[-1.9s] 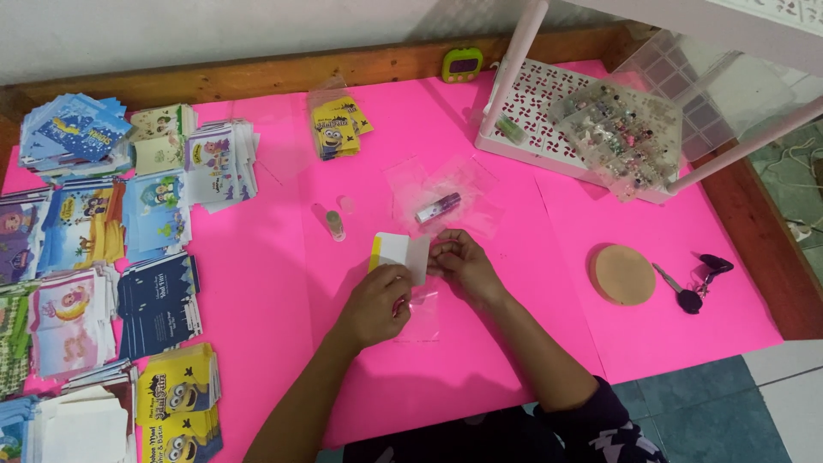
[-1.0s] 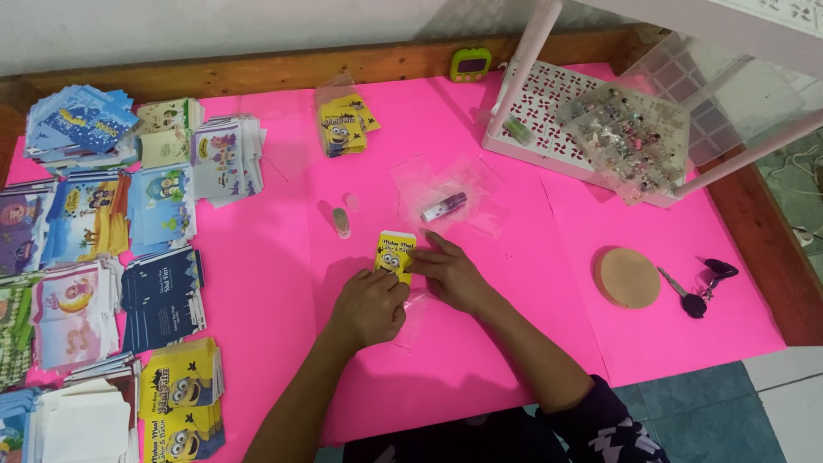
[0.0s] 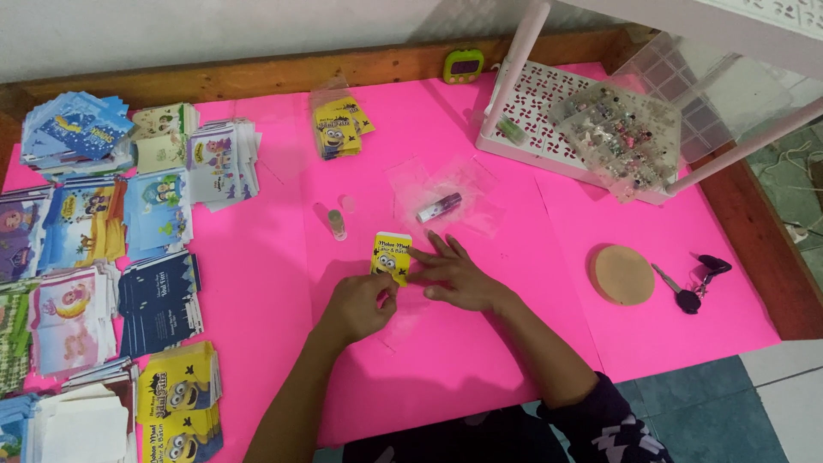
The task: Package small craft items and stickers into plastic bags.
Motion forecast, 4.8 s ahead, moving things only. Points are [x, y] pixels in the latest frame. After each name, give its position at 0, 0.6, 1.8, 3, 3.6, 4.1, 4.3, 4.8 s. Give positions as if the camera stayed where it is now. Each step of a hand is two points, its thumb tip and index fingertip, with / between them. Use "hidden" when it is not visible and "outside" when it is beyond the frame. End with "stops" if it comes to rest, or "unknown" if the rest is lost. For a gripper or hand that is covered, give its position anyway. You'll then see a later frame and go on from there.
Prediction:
yellow Minion envelope: [391, 258] [389, 259] [387, 262] [384, 275] [384, 277] [385, 277] [385, 279] [378, 276]
clear plastic bag: [406, 319] [433, 261] [458, 247] [473, 229] [443, 250] [432, 253] stops
left hand: [390, 300]/[392, 301] [393, 267]/[370, 253] [393, 279]/[375, 241] [392, 288]/[374, 230] [389, 291]/[374, 232] [392, 290]/[377, 228] [393, 291]/[379, 228] [381, 274]/[377, 236]
right hand: [420, 297]/[406, 280] [442, 249]/[441, 247] [458, 234]/[452, 235] [449, 242]/[456, 226] [442, 239]/[437, 244] [430, 245]/[421, 253] [423, 248]/[417, 257] [434, 242]/[429, 243]

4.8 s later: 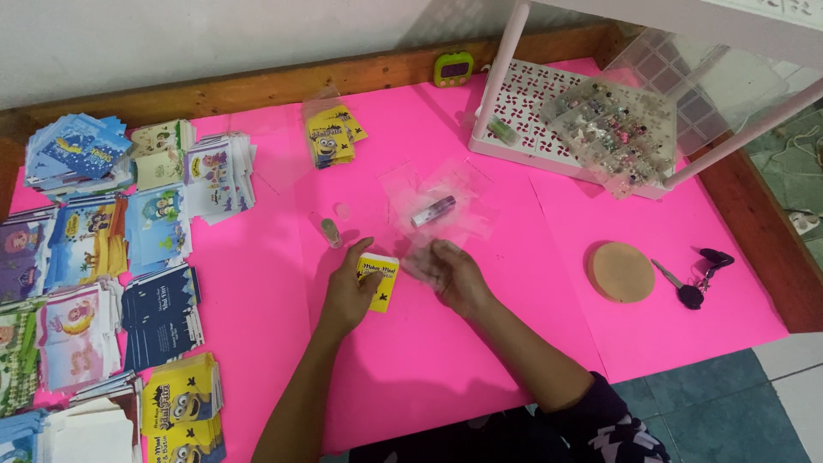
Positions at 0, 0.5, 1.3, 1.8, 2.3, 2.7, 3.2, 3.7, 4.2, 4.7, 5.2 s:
yellow Minion envelope: [377, 282] [388, 260] [383, 258] [390, 262] [390, 262] [391, 261] [398, 266] [393, 264] [390, 261] [402, 258] [413, 258]
clear plastic bag: [426, 257] [469, 229] [470, 236] [464, 240] [457, 243] [453, 246] [448, 255] [434, 258] [432, 256] [428, 253] [421, 255]
left hand: [379, 279]/[374, 241] [384, 273]/[383, 276] [364, 264]/[361, 261] [368, 260]/[369, 259] [368, 259]/[369, 258] [368, 261]/[368, 258] [386, 270]/[386, 265] [382, 265]/[383, 265] [380, 266]/[380, 266] [377, 265]/[392, 266] [389, 272]/[388, 268]
right hand: [431, 246]/[427, 246] [456, 234]/[459, 233] [443, 244]/[455, 234] [426, 255]/[437, 245] [415, 261]/[428, 255] [422, 260]/[431, 250] [419, 258]/[425, 252] [422, 259]/[423, 255] [414, 264]/[420, 246] [421, 258]/[427, 245] [418, 257]/[425, 249]

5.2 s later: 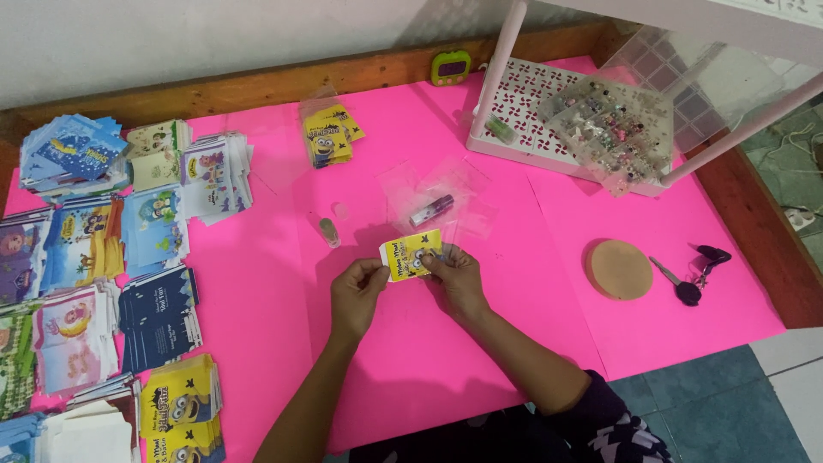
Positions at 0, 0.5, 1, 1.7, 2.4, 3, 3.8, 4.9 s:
yellow Minion envelope: [411, 256] [410, 251] [415, 252] [428, 256] [407, 246] [433, 289] [418, 269] [384, 150]
clear plastic bag: [419, 253] [411, 251] [411, 253] [421, 260] [407, 250] [429, 289] [415, 264] [383, 138]
left hand: [387, 271]/[387, 266] [383, 267]/[382, 266] [389, 270]/[388, 265] [403, 280]/[395, 274] [389, 276]/[395, 278] [401, 284]/[402, 294] [395, 272]/[372, 245] [398, 281]/[400, 274]
right hand: [417, 256]/[424, 248] [458, 241]/[425, 250] [419, 257]/[417, 261] [405, 279]/[402, 272] [449, 242]/[417, 246] [440, 260]/[426, 248] [425, 263]/[423, 251] [400, 164]/[407, 151]

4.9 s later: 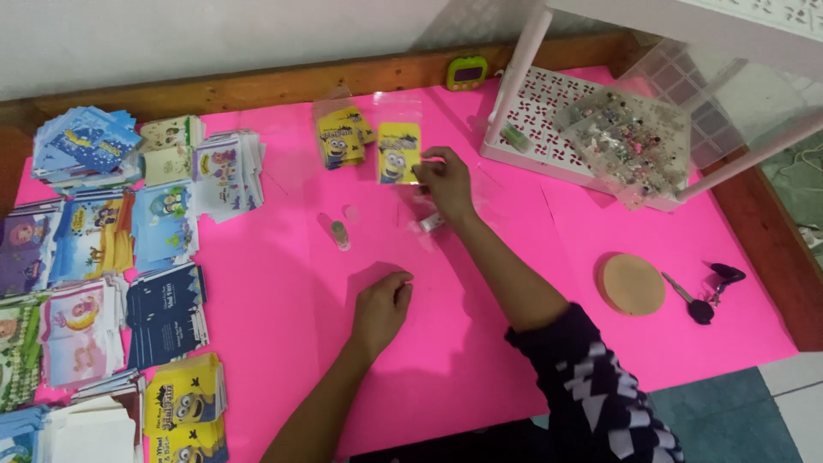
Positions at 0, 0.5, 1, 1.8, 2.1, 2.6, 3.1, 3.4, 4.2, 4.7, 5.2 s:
yellow Minion envelope: [399, 153] [358, 126] [352, 135] [352, 140] [342, 136] [328, 133] [332, 133] [336, 132] [335, 135] [350, 150] [350, 150]
clear plastic bag: [399, 141] [356, 117] [349, 128] [349, 134] [339, 128] [327, 125] [332, 126] [335, 125] [334, 128] [348, 143] [348, 143]
left hand: [408, 285]/[410, 278] [417, 292]/[421, 287] [416, 296]/[421, 290] [416, 295]/[421, 289] [417, 296]/[421, 289] [416, 297]/[417, 304] [413, 294]/[418, 291] [416, 295]/[420, 292] stops
right hand: [415, 168]/[422, 155] [373, 130]/[373, 122] [374, 135]/[370, 128] [365, 137]/[364, 132] [317, 148]/[357, 112] [302, 155]/[345, 105] [312, 149]/[353, 102] [324, 152]/[356, 103] [323, 166]/[351, 105] [381, 156]/[387, 133] [380, 156]/[380, 142]

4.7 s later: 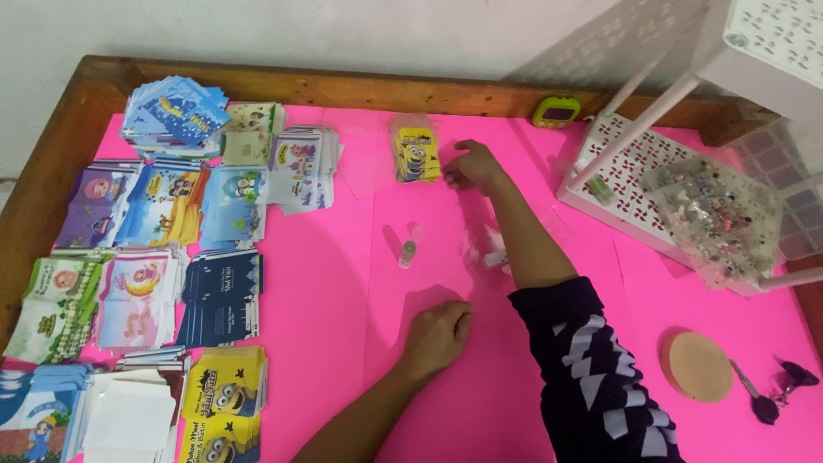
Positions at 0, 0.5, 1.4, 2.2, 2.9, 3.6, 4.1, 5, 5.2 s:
unfolded envelope sheet with white back: hidden hidden hidden hidden [320, 355] [467, 285] [472, 302] [460, 311] [467, 317]
unfolded envelope sheet with white back: hidden hidden hidden hidden hidden [466, 277] [471, 291] [530, 265] [518, 270]
left hand: [467, 315]/[472, 310] [470, 317]/[475, 313] [476, 329]/[478, 323] [473, 334]/[479, 329] [454, 308]/[459, 307] [447, 298]/[443, 306] [446, 304]/[449, 299] [436, 302]/[432, 315] [454, 308]/[438, 280]
right hand: [449, 169]/[457, 147] [450, 169]/[450, 155] [295, 425]/[259, 414] [270, 397]/[262, 403] [377, 353]/[368, 343] [496, 293]/[499, 290] [498, 297]/[496, 291] [553, 281]/[564, 256] [537, 287]/[559, 255]

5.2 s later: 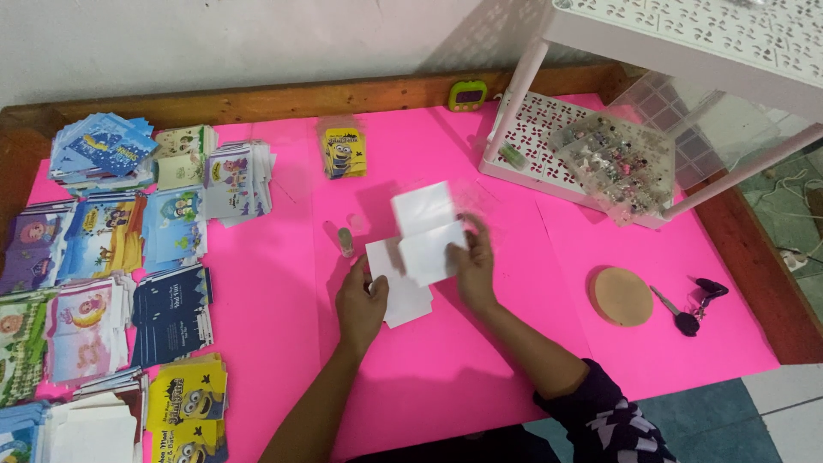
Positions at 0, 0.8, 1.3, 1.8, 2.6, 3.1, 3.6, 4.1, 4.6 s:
unfolded envelope sheet with white back: [399, 287] [410, 321] hidden hidden hidden hidden hidden hidden hidden
unfolded envelope sheet with white back: [430, 233] [405, 279] [419, 268] [419, 267] [411, 284] [407, 281] stops
left hand: [383, 280]/[367, 259] [381, 281]/[374, 252] [392, 280]/[373, 247] [386, 286]/[379, 257] [378, 292]/[366, 262] [379, 286]/[370, 263] [365, 274]/[357, 289] [349, 259]/[336, 265] [334, 266]/[348, 245]
right hand: [449, 245]/[463, 212] [422, 271]/[430, 240] [446, 253]/[446, 240] [453, 257]/[466, 243] [447, 273]/[447, 245] [398, 314]/[398, 289] stops

